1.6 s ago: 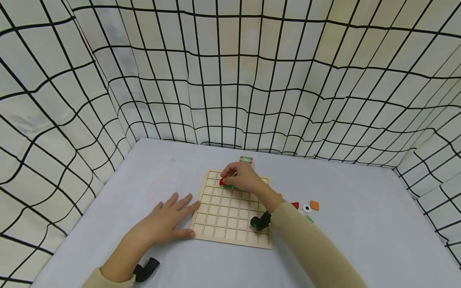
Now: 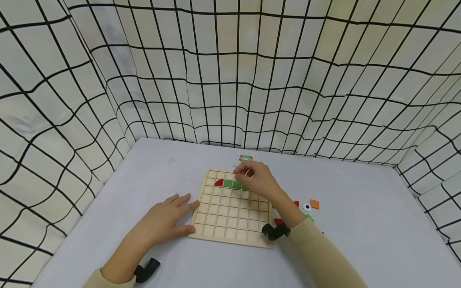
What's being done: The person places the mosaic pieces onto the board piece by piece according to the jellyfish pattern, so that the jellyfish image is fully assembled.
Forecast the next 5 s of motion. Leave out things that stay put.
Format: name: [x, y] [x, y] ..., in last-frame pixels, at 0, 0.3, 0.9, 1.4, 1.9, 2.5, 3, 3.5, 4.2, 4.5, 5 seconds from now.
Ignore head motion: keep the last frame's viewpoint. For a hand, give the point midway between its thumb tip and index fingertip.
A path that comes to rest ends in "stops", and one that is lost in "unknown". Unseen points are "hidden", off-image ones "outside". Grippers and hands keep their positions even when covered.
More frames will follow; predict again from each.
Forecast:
orange square tile: [315, 204] [315, 204] [315, 204] [315, 204] [315, 203] [317, 202] [303, 192] [287, 192] [268, 187] [259, 191] [255, 194]
right hand: [227, 176] [250, 177] [292, 174] [304, 184] [303, 201] [304, 202] [293, 190] [276, 190] [258, 185] [249, 189] [245, 192]

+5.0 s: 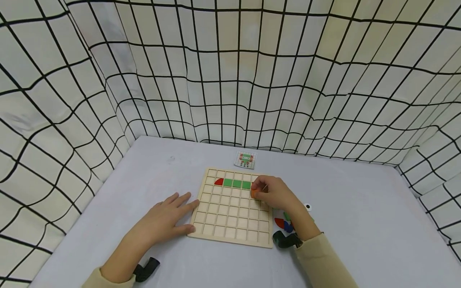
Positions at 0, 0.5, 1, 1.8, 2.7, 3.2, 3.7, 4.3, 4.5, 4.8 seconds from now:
red quarter-circle tile: [296, 204] [296, 204] [296, 204] [296, 204] [296, 204] [296, 204] [291, 195] [277, 198] [275, 195] [268, 185]
right hand: [245, 191] [244, 192] [243, 193] [270, 187] [282, 204] [286, 205] [280, 194] [267, 196] [263, 193] [257, 183]

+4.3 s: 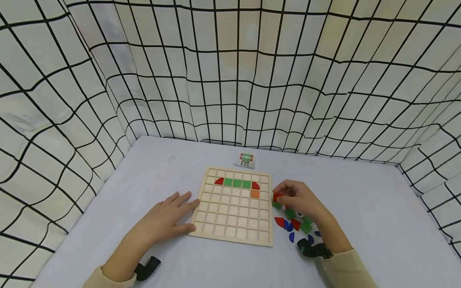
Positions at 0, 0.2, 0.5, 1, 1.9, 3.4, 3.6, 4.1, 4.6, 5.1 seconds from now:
red quarter-circle tile: [277, 197] [275, 194] [268, 184] [254, 196] [254, 203] stops
green square tile: [277, 204] [277, 204] [277, 204] hidden hidden [277, 201] [276, 201] [276, 203] [273, 199] [267, 198]
right hand: [266, 195] [263, 192] [257, 183] [247, 195] [246, 203] [267, 201] [267, 201] [267, 203] [263, 200] [256, 196]

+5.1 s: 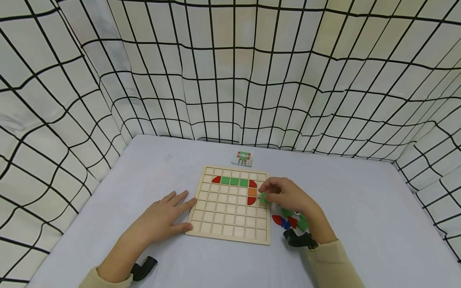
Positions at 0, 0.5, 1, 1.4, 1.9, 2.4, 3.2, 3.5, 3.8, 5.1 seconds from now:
green square tile: [264, 197] [258, 194] [250, 194] [244, 197] stops
right hand: [253, 195] [248, 190] [241, 191] [235, 193] [232, 196] [231, 197] [269, 190] [284, 193] [282, 203] [273, 209]

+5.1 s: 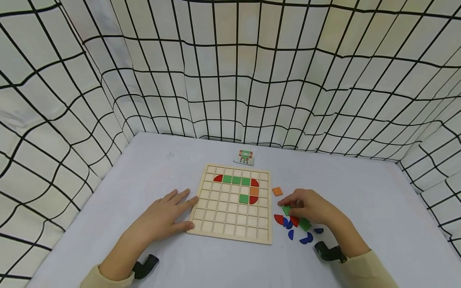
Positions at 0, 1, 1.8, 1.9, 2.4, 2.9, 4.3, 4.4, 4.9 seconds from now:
green square tile: [287, 210] [280, 200] [252, 192] [250, 192] [242, 193] [235, 197] stops
right hand: [275, 209] [269, 197] [244, 189] [242, 188] [233, 189] [226, 193] [225, 194] [228, 193] [264, 192]

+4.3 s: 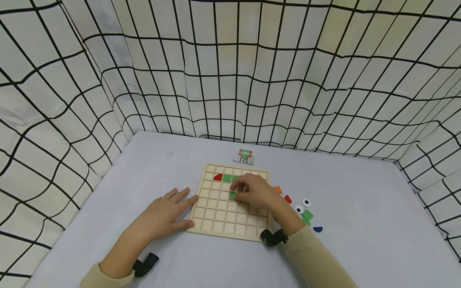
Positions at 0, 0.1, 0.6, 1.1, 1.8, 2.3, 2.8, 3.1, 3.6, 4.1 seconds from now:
green square tile: [308, 215] [308, 215] [308, 215] [308, 215] [305, 213] [306, 212] [306, 213] [308, 214] [297, 203] [273, 195]
right hand: [225, 193] [228, 192] [264, 191] [290, 194] [290, 215] [295, 210] [295, 213] [297, 214] [286, 201] [263, 194]

